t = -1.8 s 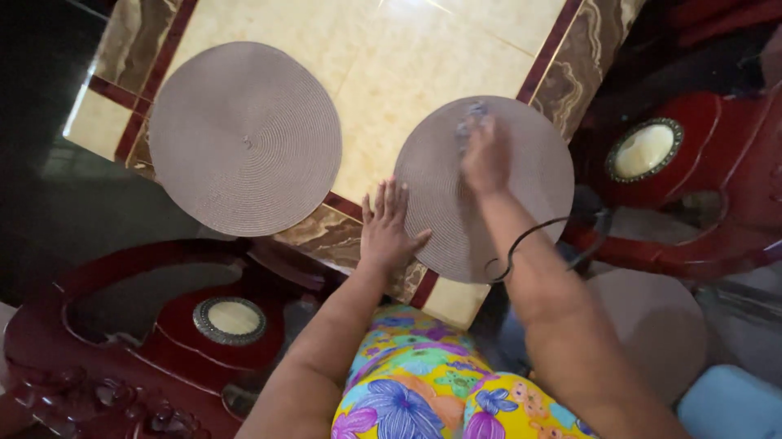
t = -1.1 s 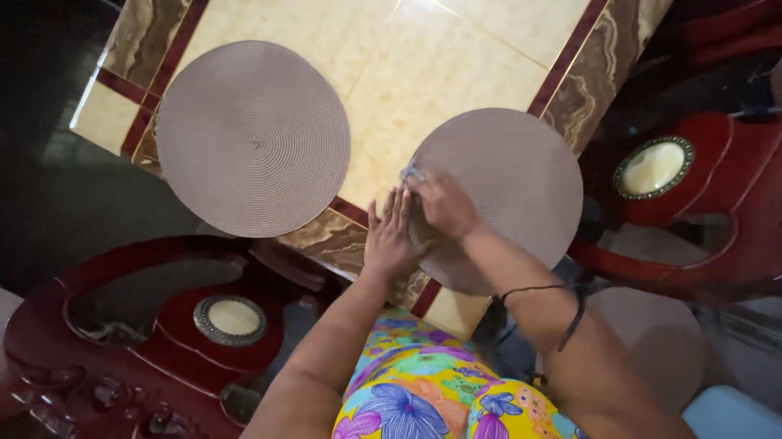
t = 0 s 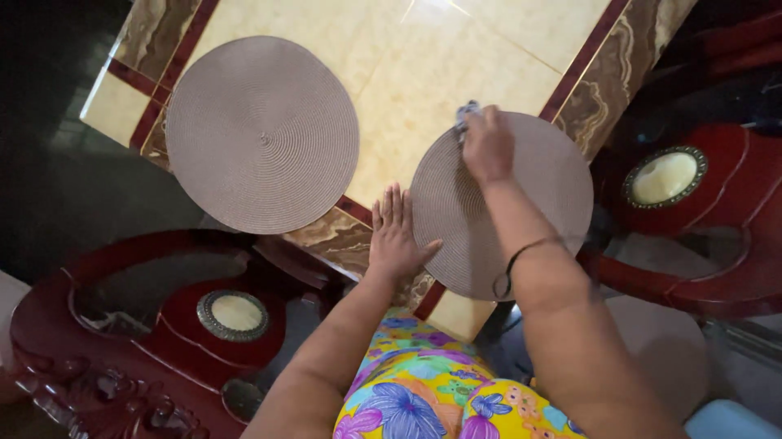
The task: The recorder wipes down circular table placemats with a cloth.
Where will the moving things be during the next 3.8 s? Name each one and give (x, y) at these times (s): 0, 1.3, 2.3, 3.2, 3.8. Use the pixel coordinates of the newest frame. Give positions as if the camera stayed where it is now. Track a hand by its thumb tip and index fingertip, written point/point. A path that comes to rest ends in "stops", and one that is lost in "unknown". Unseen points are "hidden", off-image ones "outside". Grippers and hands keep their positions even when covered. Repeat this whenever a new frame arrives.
blue-grey cloth: (468, 118) (447, 169) (436, 189) (427, 164) (491, 133)
round taupe woven placemat: (501, 205) (502, 212) (489, 240) (493, 228) (492, 227)
left hand: (439, 244)/(402, 190) (438, 238)/(402, 188) (431, 224)/(423, 186) (430, 223)/(415, 180) (430, 220)/(412, 179)
right hand: (462, 134)/(456, 125) (458, 179)/(454, 172) (451, 199)/(443, 190) (433, 176)/(427, 169) (494, 143)/(494, 142)

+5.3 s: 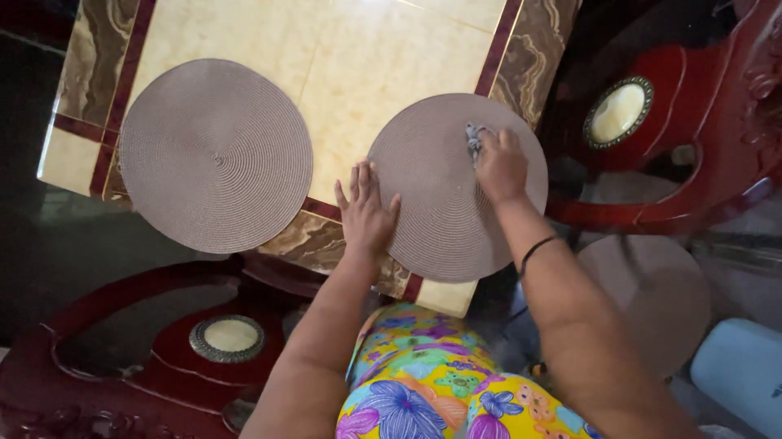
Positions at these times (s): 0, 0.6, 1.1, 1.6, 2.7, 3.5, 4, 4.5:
blue-grey cloth: (475, 139) (411, 176) (416, 162) (391, 177) (454, 129) (432, 154) (455, 110) (434, 112)
round taupe woven placemat: (456, 187) (472, 174) (468, 169) (470, 169) (470, 171) (469, 187) stops
left hand: (399, 196)/(370, 163) (407, 227)/(384, 186) (406, 226)/(380, 182) (407, 226)/(382, 184) (406, 225)/(379, 182) (401, 211)/(370, 175) (399, 208)/(381, 171) (399, 211)/(380, 173)
right hand: (484, 148)/(481, 133) (415, 191)/(412, 182) (416, 171)/(415, 164) (396, 183)/(397, 178) (457, 135)/(459, 130) (437, 159)/(438, 149) (452, 117)/(455, 113) (439, 114)/(440, 103)

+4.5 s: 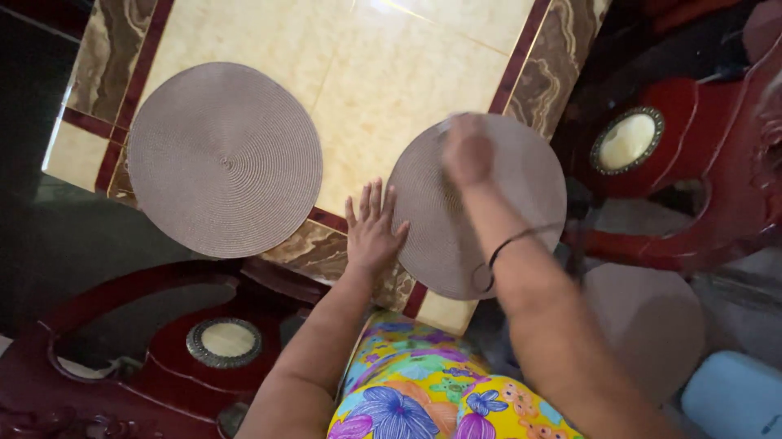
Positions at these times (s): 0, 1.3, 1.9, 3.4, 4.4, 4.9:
blue-grey cloth: (448, 129) (493, 128) (472, 152) (435, 206) (451, 214) (445, 209)
round taupe woven placemat: (477, 206) (477, 204) (473, 201) (456, 192) stops
left hand: (407, 226)/(390, 187) (406, 223)/(388, 185) (404, 221)/(384, 185) (436, 232)/(407, 192) (440, 232)/(407, 187) (441, 233)/(411, 186)
right hand: (453, 132)/(455, 121) (498, 127)/(499, 121) (474, 158)/(474, 156) (436, 216)/(431, 206) (454, 220)/(453, 209) (452, 212)/(451, 203)

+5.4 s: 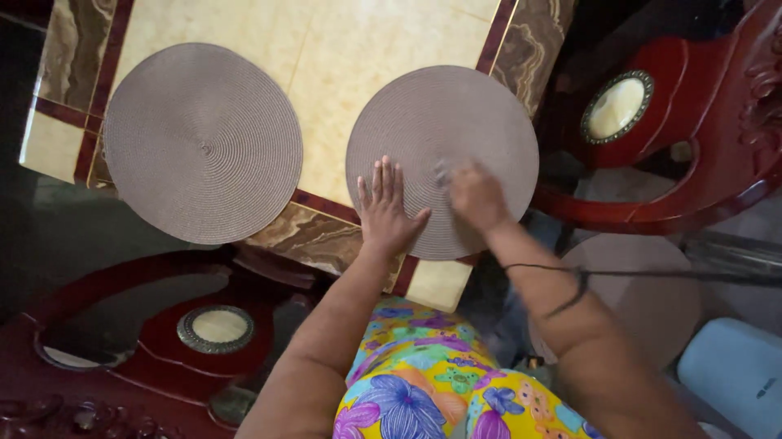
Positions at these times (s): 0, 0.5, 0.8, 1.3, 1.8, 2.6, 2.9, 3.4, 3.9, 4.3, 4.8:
blue-grey cloth: (445, 174) (454, 165) (415, 169) (415, 163) (410, 141) (445, 131) (450, 138) (455, 98) (440, 82) (417, 86) (439, 77)
round taupe woven placemat: (442, 162) (442, 161) (440, 161) (441, 162) (442, 163) (453, 167) (459, 175) (465, 173) (463, 167) (462, 164) (466, 170)
left hand: (428, 212)/(394, 164) (427, 209)/(395, 161) (422, 210)/(394, 165) (428, 209)/(393, 162) (427, 211)/(393, 162) (450, 255)/(418, 210) (399, 220)/(375, 180) (408, 219)/(374, 165) stops
right hand: (452, 184)/(452, 171) (462, 167)/(464, 158) (406, 173)/(411, 169) (410, 163)/(406, 152) (412, 150)/(408, 146) (453, 142)/(448, 124) (452, 146)/(456, 126) (460, 99)/(462, 90) (435, 85)/(438, 82) (418, 91)/(420, 91) (430, 84)/(431, 79)

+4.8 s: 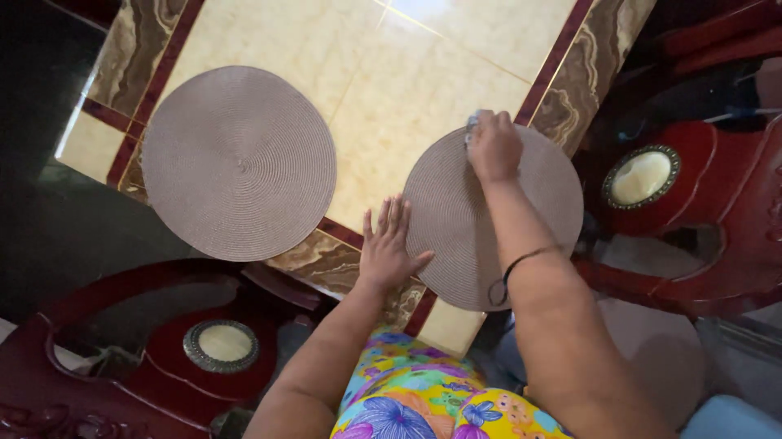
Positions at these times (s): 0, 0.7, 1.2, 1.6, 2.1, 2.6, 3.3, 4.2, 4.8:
blue-grey cloth: (474, 126) (410, 168) (448, 140) (438, 172) (447, 190) (473, 176) (499, 156) (478, 155) (503, 126)
round taupe woven placemat: (492, 217) (492, 213) (488, 215) (489, 211) (489, 215) (489, 217) (490, 212) (489, 210) (484, 203)
right hand: (465, 131)/(466, 126) (414, 176)/(408, 171) (454, 145)/(454, 146) (450, 181)/(445, 170) (453, 192)/(450, 182) (512, 165)/(505, 156) (495, 156)/(495, 157) (477, 151)/(482, 154) (479, 127)/(486, 121)

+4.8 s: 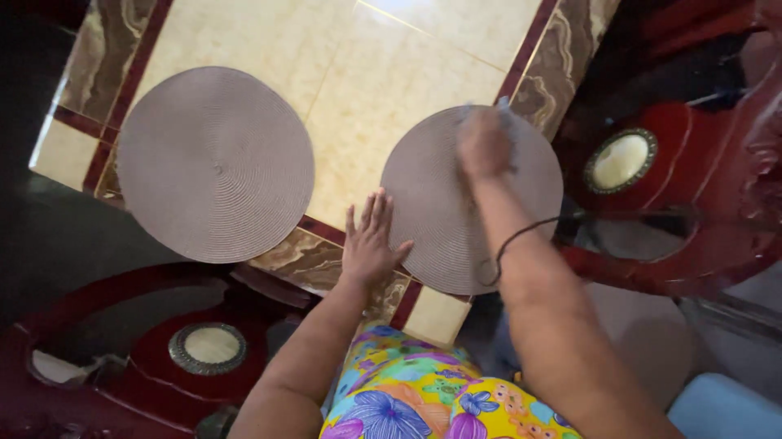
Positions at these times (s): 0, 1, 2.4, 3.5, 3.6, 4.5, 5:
blue-grey cloth: (489, 122) (425, 122) (459, 194) (406, 175) (438, 147) (403, 140) (444, 115)
left hand: (412, 247)/(389, 199) (413, 246)/(389, 198) (417, 278)/(396, 239) (414, 226)/(399, 182) stops
right hand: (465, 124)/(472, 118) (394, 127)/(397, 115) (457, 203)/(465, 186) (421, 175)/(424, 163) (443, 156)/(448, 158) (412, 143)/(413, 138) (444, 119)/(446, 118)

